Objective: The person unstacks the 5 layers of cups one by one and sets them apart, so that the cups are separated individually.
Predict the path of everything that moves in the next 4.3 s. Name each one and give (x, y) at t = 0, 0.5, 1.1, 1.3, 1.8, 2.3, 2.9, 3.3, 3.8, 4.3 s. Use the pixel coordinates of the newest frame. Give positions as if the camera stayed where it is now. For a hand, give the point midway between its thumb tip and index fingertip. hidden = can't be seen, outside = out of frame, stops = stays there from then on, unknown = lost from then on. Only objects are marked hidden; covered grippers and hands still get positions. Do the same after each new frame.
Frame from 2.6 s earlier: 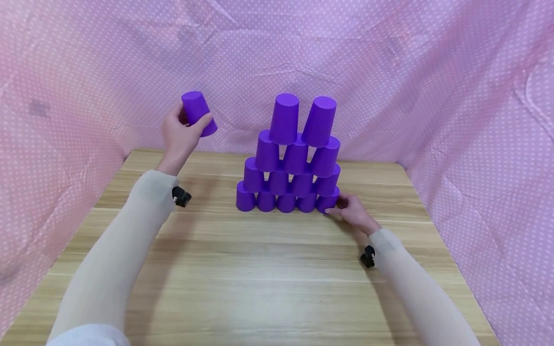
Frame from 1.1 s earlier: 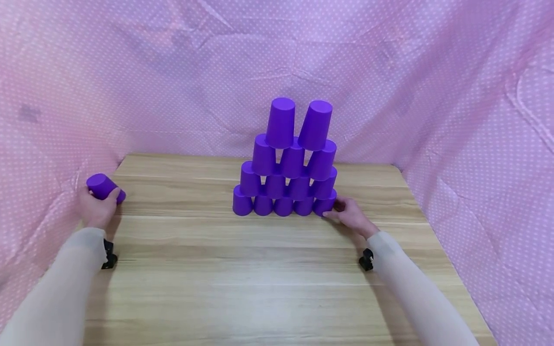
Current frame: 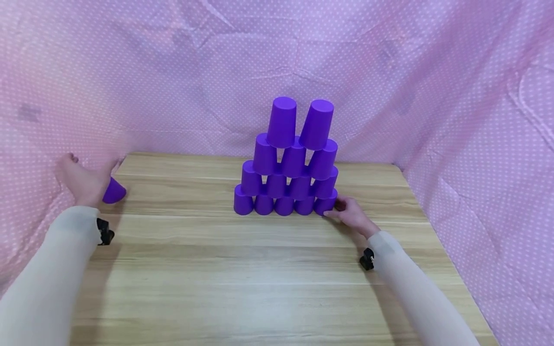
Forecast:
purple plastic cup: (282, 122) (282, 122) (282, 122) (282, 122) (282, 121) (282, 123) (256, 110) (220, 120) (187, 155) (154, 181)
left hand: (88, 154) (155, 129) (246, 127) (265, 124) (286, 118) (285, 117) (255, 102) (217, 113) (182, 150) (141, 176)

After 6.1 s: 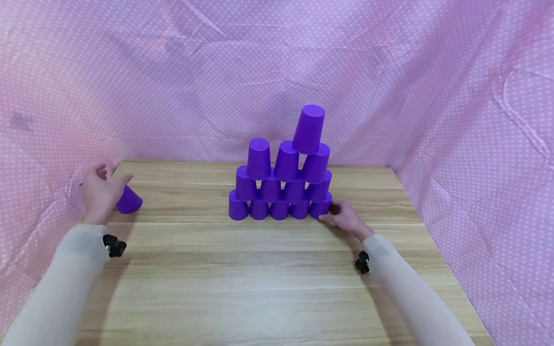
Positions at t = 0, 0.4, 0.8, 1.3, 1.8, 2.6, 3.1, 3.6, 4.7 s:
purple plastic cup: (309, 130) (309, 130) (309, 130) (309, 130) (309, 128) (299, 121) (260, 114) (214, 133) (166, 199)
left hand: (109, 168) (148, 136) (232, 122) (289, 123) (305, 123) (299, 116) (257, 108) (211, 128) (159, 196)

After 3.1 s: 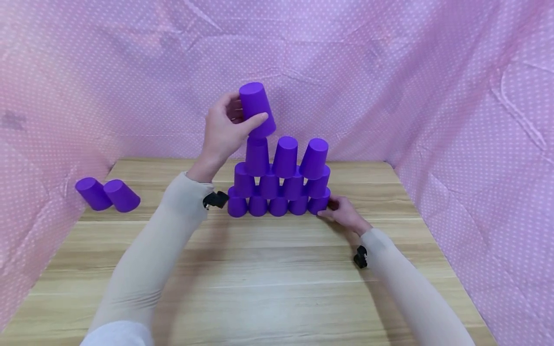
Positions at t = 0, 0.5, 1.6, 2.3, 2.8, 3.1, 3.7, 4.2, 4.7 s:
purple plastic cup: (257, 110) (211, 129) (164, 196) (151, 197) stops
left hand: (254, 103) (208, 124) (157, 193) (141, 194) (137, 195) (138, 194) (140, 165) (209, 158) (246, 153)

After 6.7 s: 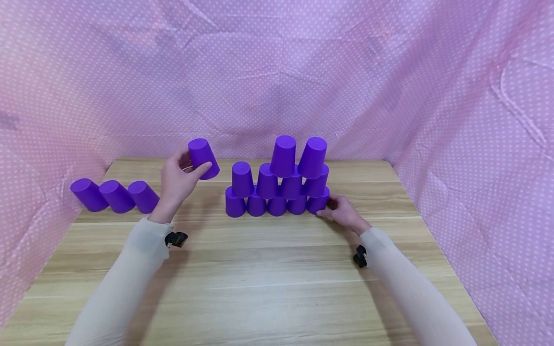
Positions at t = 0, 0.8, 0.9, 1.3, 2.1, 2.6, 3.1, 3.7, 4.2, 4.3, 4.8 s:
purple plastic cup: (203, 159) (186, 191) (183, 192) (177, 197) (170, 198) stops
left hand: (199, 156) (180, 189) (177, 192) (171, 197) (162, 198) (162, 188) (169, 169) (235, 158) (272, 154) (276, 153) (288, 154)

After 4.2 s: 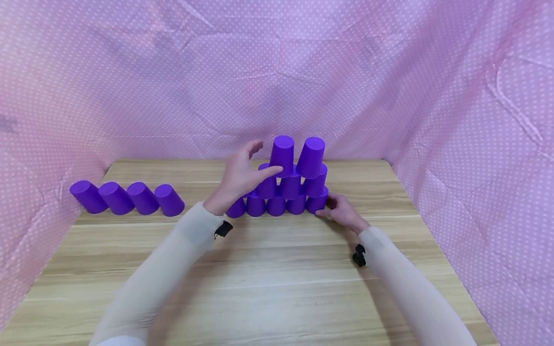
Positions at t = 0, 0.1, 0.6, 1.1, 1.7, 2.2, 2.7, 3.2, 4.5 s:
purple plastic cup: (282, 156) (282, 156) (282, 155) (280, 156) (265, 155) (230, 161) (178, 172) (130, 188) (80, 229)
left hand: (270, 155) (274, 153) (286, 154) (282, 155) (265, 151) (229, 158) (174, 169) (125, 184) (74, 227)

